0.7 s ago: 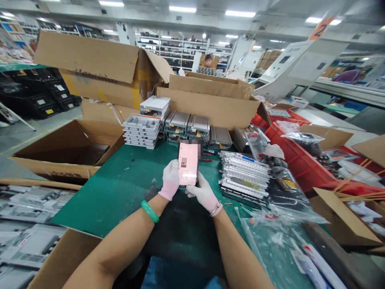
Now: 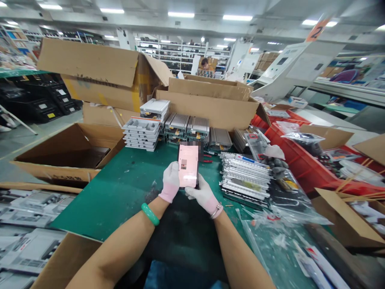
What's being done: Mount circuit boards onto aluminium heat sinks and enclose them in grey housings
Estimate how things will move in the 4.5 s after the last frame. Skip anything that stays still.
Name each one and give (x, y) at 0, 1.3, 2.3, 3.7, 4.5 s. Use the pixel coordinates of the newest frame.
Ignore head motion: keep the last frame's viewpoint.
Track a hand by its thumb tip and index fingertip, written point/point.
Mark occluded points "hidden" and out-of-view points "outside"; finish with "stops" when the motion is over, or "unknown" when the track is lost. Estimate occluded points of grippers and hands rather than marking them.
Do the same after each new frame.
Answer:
right hand: (185, 188)/(188, 176) (191, 184)/(189, 174) (188, 187)/(189, 174) (187, 187)/(188, 174) (192, 178)/(200, 166)

